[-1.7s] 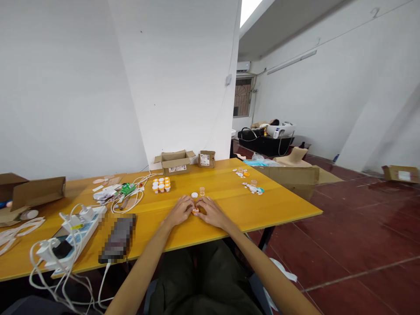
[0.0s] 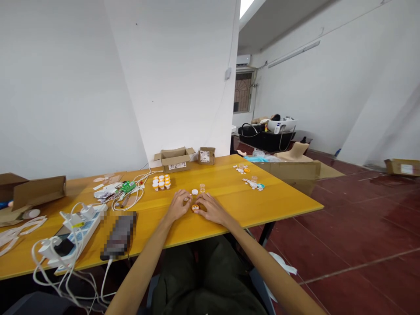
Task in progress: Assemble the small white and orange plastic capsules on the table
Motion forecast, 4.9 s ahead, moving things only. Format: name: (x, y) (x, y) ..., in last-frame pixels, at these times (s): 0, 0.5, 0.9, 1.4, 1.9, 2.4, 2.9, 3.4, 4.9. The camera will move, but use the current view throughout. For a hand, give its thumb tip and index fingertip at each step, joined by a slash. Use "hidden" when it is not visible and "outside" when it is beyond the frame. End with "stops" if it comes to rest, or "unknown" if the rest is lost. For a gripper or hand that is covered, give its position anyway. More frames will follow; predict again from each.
right hand: (194, 212)/(193, 207) (201, 201)/(197, 203) (203, 202)/(198, 205) (209, 197)/(203, 197) (208, 198)/(204, 201) (207, 198)/(204, 201) (202, 201)/(200, 203) stops

